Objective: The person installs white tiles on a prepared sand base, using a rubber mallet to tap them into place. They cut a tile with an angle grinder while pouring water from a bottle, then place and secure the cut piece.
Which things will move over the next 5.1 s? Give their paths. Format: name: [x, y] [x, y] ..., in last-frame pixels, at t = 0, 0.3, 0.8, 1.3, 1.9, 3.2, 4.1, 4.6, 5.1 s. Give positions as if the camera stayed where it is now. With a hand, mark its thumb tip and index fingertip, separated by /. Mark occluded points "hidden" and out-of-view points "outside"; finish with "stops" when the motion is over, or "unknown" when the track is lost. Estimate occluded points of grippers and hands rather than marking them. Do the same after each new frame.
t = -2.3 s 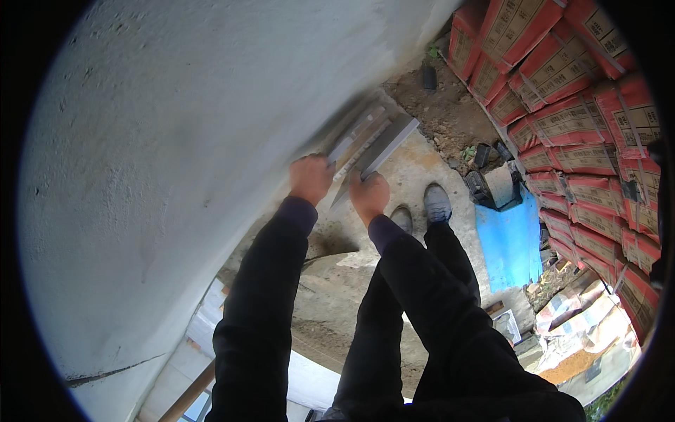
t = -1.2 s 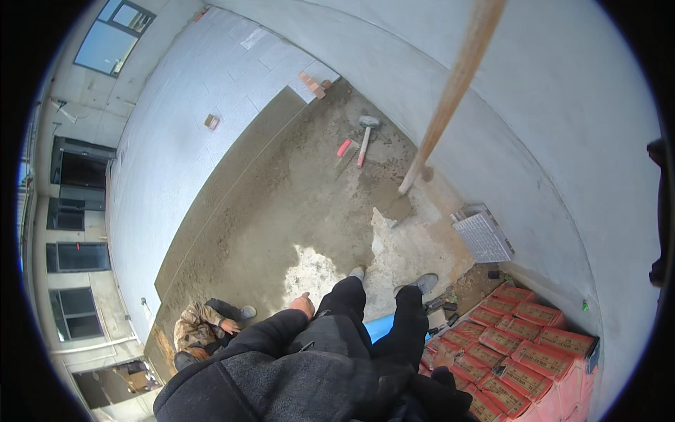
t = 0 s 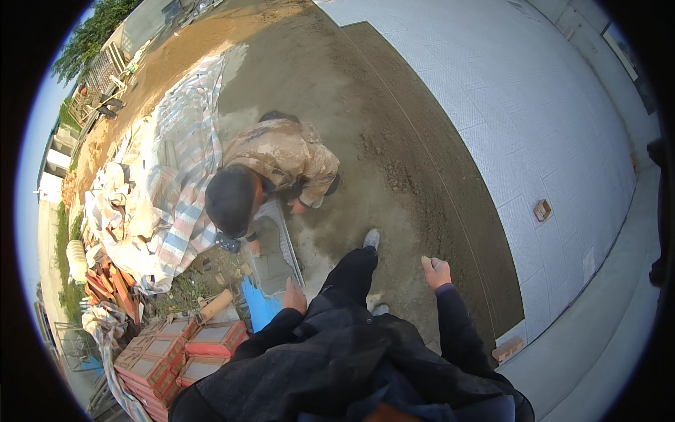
rubber mallet with wooden handle: hidden outside outside outside outside outside [342, 7] [342, 10] [343, 14]
left hand: [300, 287]/[293, 278] [309, 209]/[301, 208] [305, 118]/[300, 124] [282, 115]/[277, 121] [255, 24]/[254, 30] outside [333, 16]/[341, 15] stops
right hand: [424, 261]/[426, 271] [440, 229]/[446, 240] [438, 139]/[446, 145] [335, 27]/[339, 32] [357, 49]/[363, 51] [335, 1]/[340, 5] [335, 14]/[333, 18] [336, 17]/[332, 21] [339, 22]/[336, 27]

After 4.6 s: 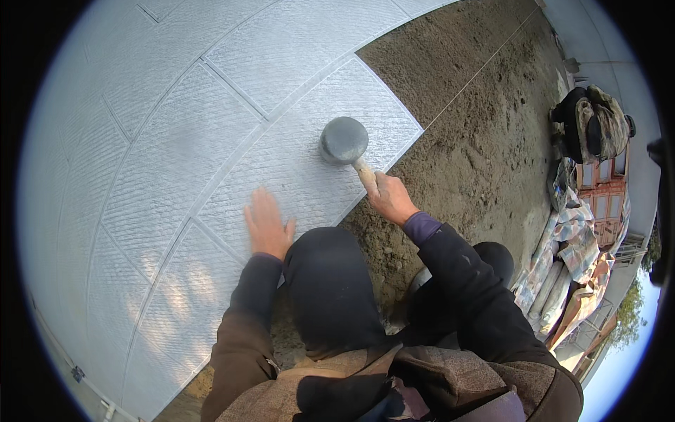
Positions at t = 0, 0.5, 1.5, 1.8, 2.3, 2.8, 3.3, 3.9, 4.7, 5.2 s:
rubber mallet with wooden handle: [349, 149] [351, 149] [358, 175] [345, 168] [301, 195] [323, 192] [361, 154] [375, 118] [383, 178] [408, 200]
left hand: [293, 219]/[269, 194] [286, 218]/[256, 199] [270, 230]/[243, 215] [270, 231]/[242, 216] [270, 233]/[243, 217] [268, 234]/[242, 217] [305, 175]/[276, 152] [313, 172]/[281, 148] [308, 171]/[279, 147] [307, 170]/[278, 146]
right hand: [364, 176]/[376, 185] [373, 157]/[382, 166] [392, 166]/[405, 168] [377, 171]/[386, 172] [342, 190]/[359, 190] [349, 191]/[363, 194] [375, 186]/[380, 189] [381, 145]/[383, 157] [388, 204]/[395, 213] [406, 225]/[413, 232]

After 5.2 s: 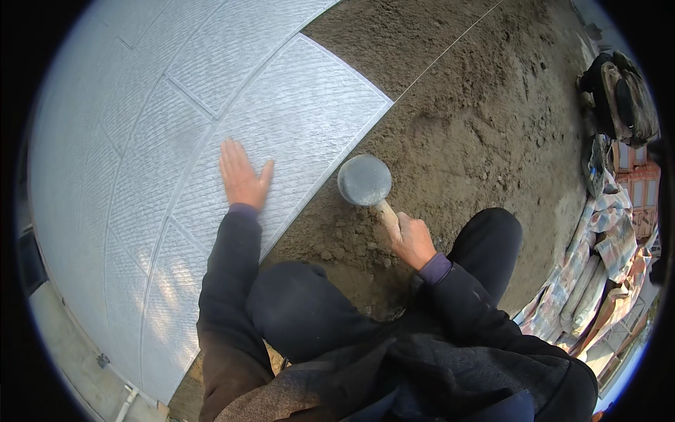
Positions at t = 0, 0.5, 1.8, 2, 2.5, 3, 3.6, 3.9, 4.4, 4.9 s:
rubber mallet with wooden handle: [369, 188] [365, 178] [287, 193] [283, 192] [257, 156] [285, 152] [269, 143] [276, 154] [278, 146] [273, 145]
left hand: [269, 162]/[235, 142] [269, 161]/[236, 141] [238, 260]/[200, 231] [239, 260]/[201, 230] [240, 261]/[202, 232] [238, 262]/[201, 232] [229, 252]/[190, 221] stops
right hand: [382, 217]/[395, 226] [383, 211]/[395, 221] [309, 209]/[331, 209] [303, 210]/[324, 212] [282, 167]/[312, 171] [314, 171]/[335, 171] [294, 148]/[318, 174] [301, 157]/[310, 188] [296, 168]/[319, 185] [296, 165]/[318, 174]

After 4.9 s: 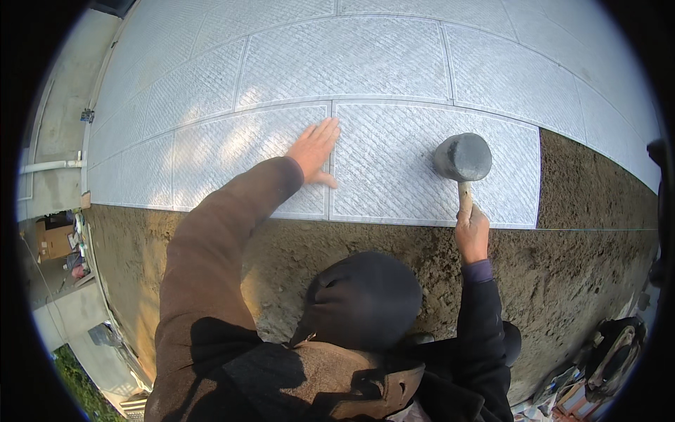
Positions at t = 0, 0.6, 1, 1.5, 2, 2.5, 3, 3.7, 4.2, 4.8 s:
rubber mallet with wooden handle: [463, 166] [492, 226] [500, 275] [496, 259] [491, 191] [465, 151] [448, 162] [427, 179] stops
left hand: [333, 186]/[336, 128] [408, 143]/[409, 108] [399, 138]/[403, 105] unknown
right hand: [465, 197]/[462, 214] [500, 264]/[506, 286] [492, 298]/[487, 311] [491, 285]/[486, 300] [493, 227]/[491, 243] [468, 185]/[467, 206] [460, 205]/[473, 212] [457, 208]/[470, 207] stops

